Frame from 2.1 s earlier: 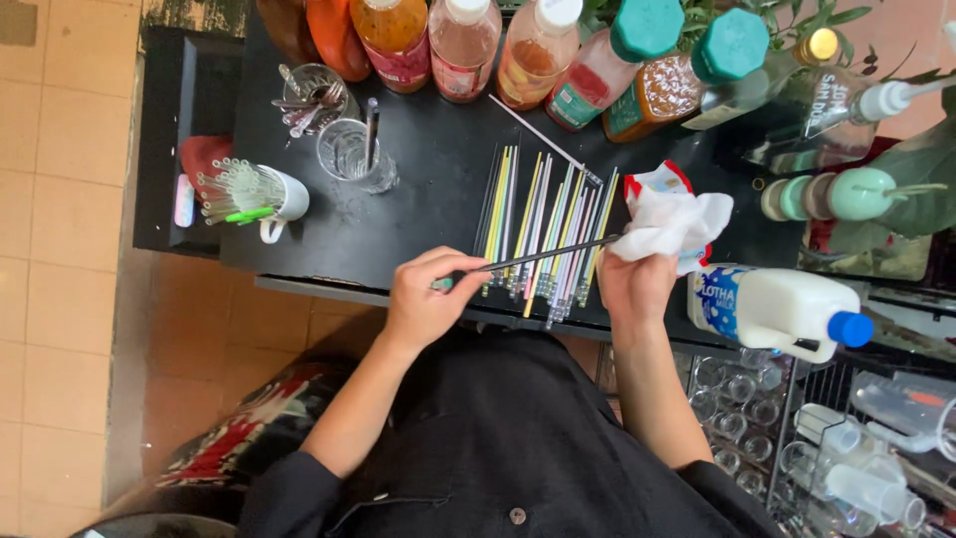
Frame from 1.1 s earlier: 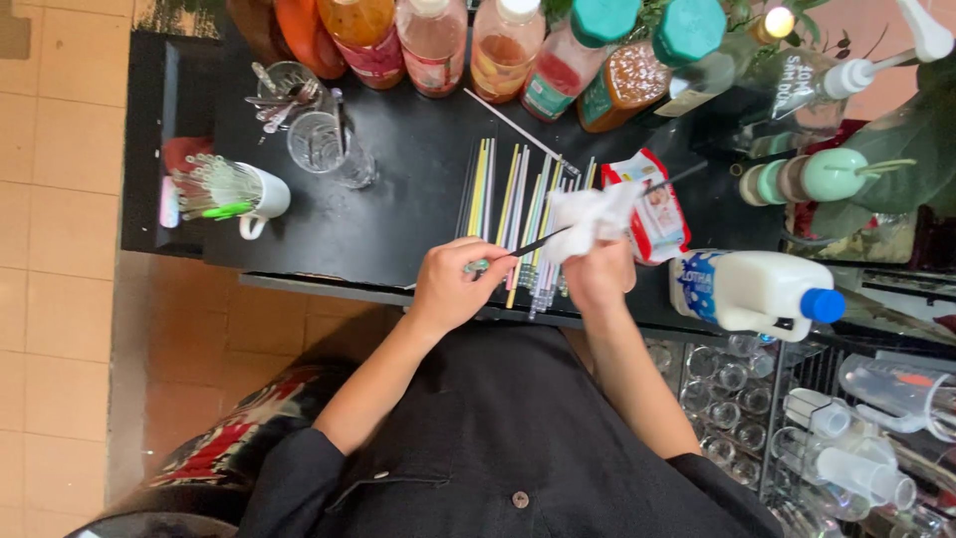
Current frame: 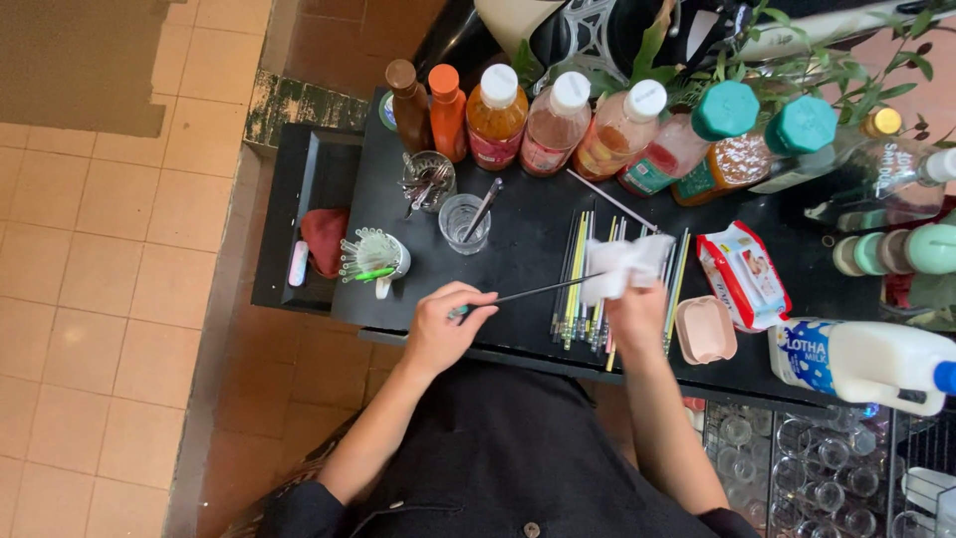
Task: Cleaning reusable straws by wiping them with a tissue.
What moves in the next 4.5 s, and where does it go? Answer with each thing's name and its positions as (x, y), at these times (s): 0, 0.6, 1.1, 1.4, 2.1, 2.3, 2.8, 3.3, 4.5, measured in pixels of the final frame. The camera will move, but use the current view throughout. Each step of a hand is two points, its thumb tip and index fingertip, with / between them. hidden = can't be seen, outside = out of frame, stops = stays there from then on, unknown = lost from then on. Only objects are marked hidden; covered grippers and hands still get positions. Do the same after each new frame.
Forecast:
white tissue: (626, 265) (590, 291) (707, 250) (654, 270) (591, 288) (563, 283) (597, 265) (573, 288) (517, 302)
black straw: (550, 288) (616, 282) (530, 273) (536, 274) (550, 251) stops
light blue straw: hidden hidden hidden hidden (466, 311) (470, 261) (525, 284) (560, 294) (530, 320)
left hand: (494, 310)/(492, 295) (566, 319)/(564, 309) (522, 310)/(513, 308) (528, 309)/(517, 304) (379, 334)/(422, 315) (403, 288)/(431, 282) (477, 301)/(489, 290) (531, 303)/(530, 293) (510, 302)/(509, 296)
right hand: (622, 265)/(615, 257) (596, 293)/(588, 292) (715, 249)/(696, 246) (661, 273)/(647, 272) (590, 283)/(581, 272) (569, 278)/(558, 268) (604, 263)/(590, 252) (583, 289)/(581, 276) (530, 314)/(512, 296)

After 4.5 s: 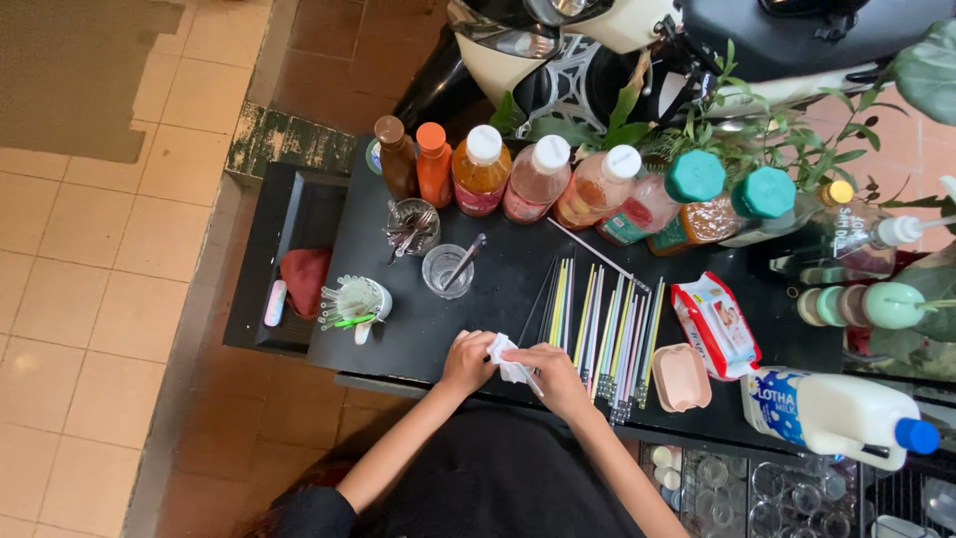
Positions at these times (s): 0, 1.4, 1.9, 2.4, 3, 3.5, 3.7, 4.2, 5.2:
white tissue: (509, 359) (530, 356) (529, 349) (572, 356) (547, 347) (515, 348) (522, 349) (634, 347) (613, 385)
light blue straw: (520, 374) (528, 370) (537, 372) (530, 347) (528, 357) (527, 365) (534, 359) (518, 291) (546, 302)
left hand: (501, 356)/(500, 349) (511, 352)/(516, 348) (517, 351)/(517, 343) (523, 343)/(527, 335) (521, 346)/(520, 340) (505, 354)/(506, 347) (506, 353)/(507, 347) (507, 352)/(499, 345) (508, 260)/(500, 254)
right hand: (522, 371)/(505, 353) (540, 372)/(531, 345) (536, 358)/(527, 343) (572, 364)/(573, 350) (556, 357)/(547, 341) (525, 362)/(514, 341) (522, 358)/(517, 341) (628, 355)/(634, 346) (614, 392)/(608, 380)

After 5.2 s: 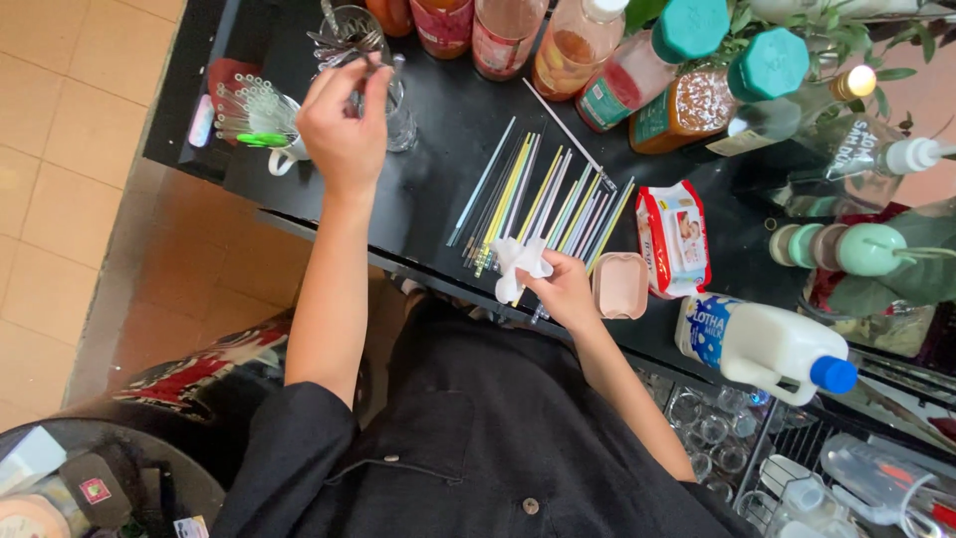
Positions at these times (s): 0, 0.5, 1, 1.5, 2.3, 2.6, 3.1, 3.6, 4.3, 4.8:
white tissue: (518, 266) (485, 243) (471, 203) (391, 214) (433, 201) (447, 202) (433, 210) (478, 215) (596, 265) (586, 232)
black straw: (369, 82) (373, 219) (447, 223) hidden hidden hidden hidden (460, 223) (568, 261) (599, 226)
left hand: (384, 71)/(373, 59) (305, 240)/(312, 239) (404, 236)/(403, 227) (400, 222)/(406, 214) (437, 227)/(446, 211) (442, 219)/(452, 207) (437, 221)/(441, 216) (450, 222)/(449, 212) (512, 266)/(519, 249) (481, 217)/(497, 207)
right hand: (518, 272)/(515, 260) (486, 251)/(478, 241) (470, 202)/(468, 195) (401, 223)/(385, 201) (444, 210)/(428, 187) (461, 221)/(438, 190) (450, 230)/(431, 200) (490, 216)/(488, 197) (606, 270)/(600, 256) (587, 233)/(592, 218)

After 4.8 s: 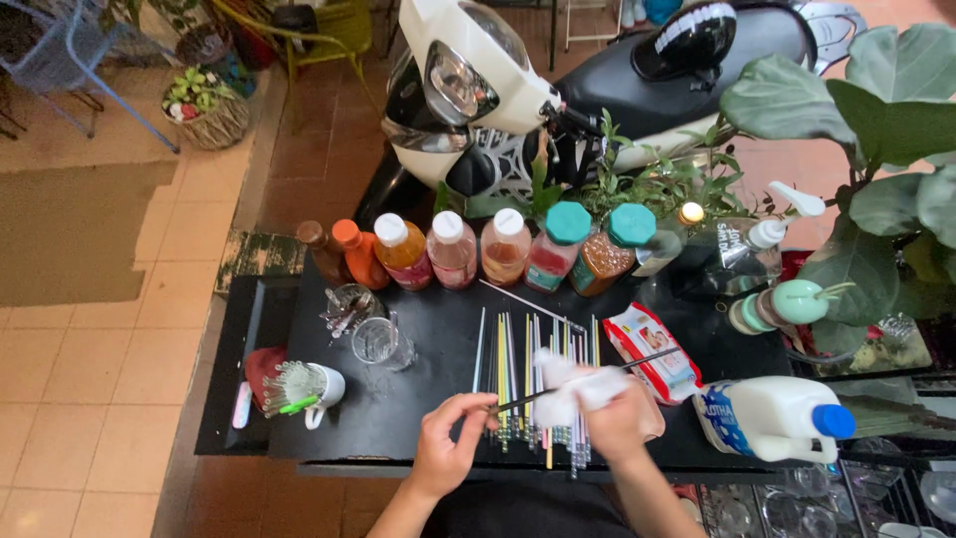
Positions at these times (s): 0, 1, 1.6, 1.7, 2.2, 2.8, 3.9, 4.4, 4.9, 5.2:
white tissue: (575, 389) (492, 386) (624, 350) (555, 368) (595, 336) (491, 364) (555, 370) (475, 399) (476, 338) (494, 346)
black straw: (580, 383) (551, 373) (564, 374) (555, 373) (522, 367) (433, 381) (524, 385) (493, 392) (441, 368) (478, 362)
left hand: (483, 407)/(493, 395) (446, 397)/(449, 386) (501, 400)/(503, 397) (510, 411)/(505, 410) (440, 415)/(449, 414) (324, 410)/(326, 397) (448, 433)/(450, 419) (409, 410)/(413, 426) (371, 389)/(370, 379) (398, 379)/(396, 369)
right hand: (577, 389)/(576, 376) (493, 394)/(487, 380) (612, 348)/(604, 332) (571, 367)/(565, 363) (595, 330)/(582, 318) (496, 364)/(489, 354) (572, 367)/(554, 355) (488, 392)/(480, 393) (471, 350)/(474, 332) (495, 353)/(493, 338)

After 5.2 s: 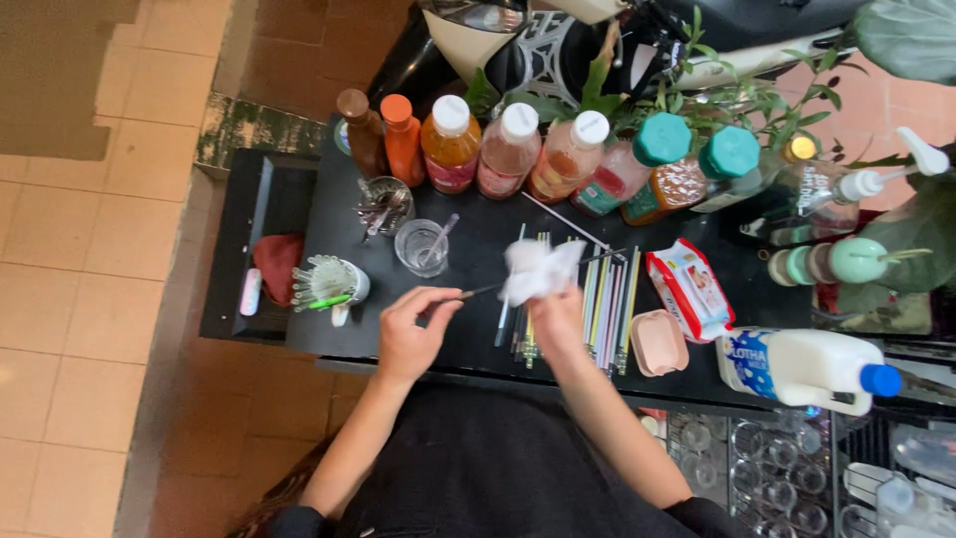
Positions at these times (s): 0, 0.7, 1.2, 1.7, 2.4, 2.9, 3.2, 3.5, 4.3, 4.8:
white tissue: (541, 269) (549, 305) (642, 240) (563, 290) (544, 303) (558, 288) (591, 289) (495, 311) (580, 302) (690, 322)
black straw: (515, 282) (583, 289) (506, 287) (506, 287) (506, 287) hidden hidden hidden hidden hidden
pale lavender straw: (439, 239) (439, 239) (439, 239) (439, 239) (369, 230) (552, 294) (555, 302) (522, 310) (551, 307) (600, 323)
left hand: (456, 301)/(455, 290) (541, 309)/(540, 309) (459, 317)/(452, 313) (446, 302)/(433, 299) (349, 244)/(345, 237) (488, 325)/(496, 315) (488, 332)/(494, 318) (448, 311)/(449, 298) (460, 306)/(468, 318) (516, 314)/(520, 331)
right hand: (542, 277)/(539, 261) (552, 306)/(540, 306) (637, 244)/(639, 229) (569, 292)/(560, 282) (553, 305)/(543, 298) (556, 288)/(545, 285) (588, 290)/(586, 279) (500, 318)/(495, 306) (571, 307)/(573, 295) (682, 316)/(691, 294)

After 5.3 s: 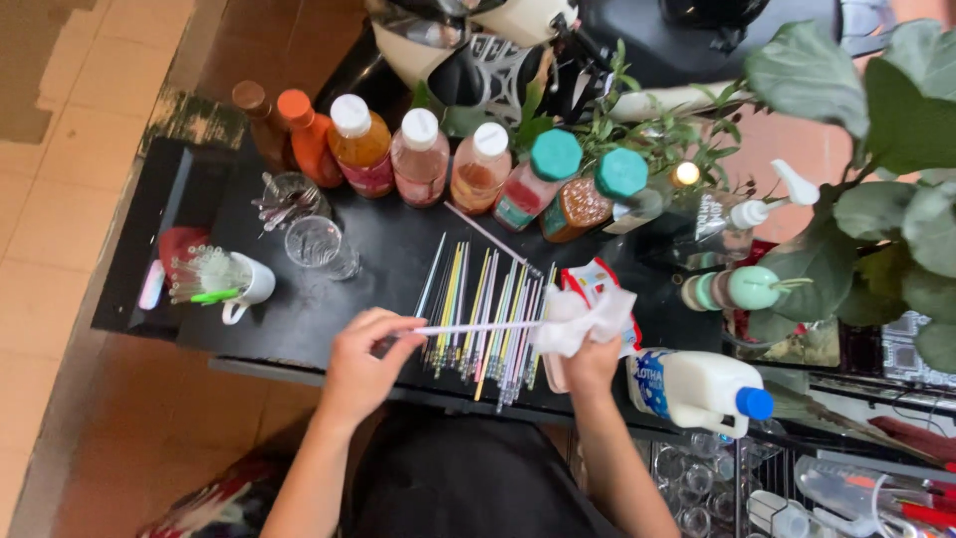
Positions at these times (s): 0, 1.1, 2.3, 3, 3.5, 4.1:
white tissue: (583, 318) (390, 278) (468, 323) (382, 311) (511, 249) (457, 290)
pale lavender straw: (505, 326) (364, 279) (500, 302) (429, 274) (267, 255) (283, 227)
left hand: (425, 339)/(426, 320) (259, 299)/(258, 290) (440, 352)/(440, 343) (347, 333)/(349, 323) (170, 301)/(172, 285) (260, 249)/(256, 235)
right hand: (573, 315)/(581, 300) (382, 275)/(386, 261) (475, 328)/(468, 322) (386, 319)/(381, 313) (498, 252)/(502, 242) (461, 297)/(456, 287)

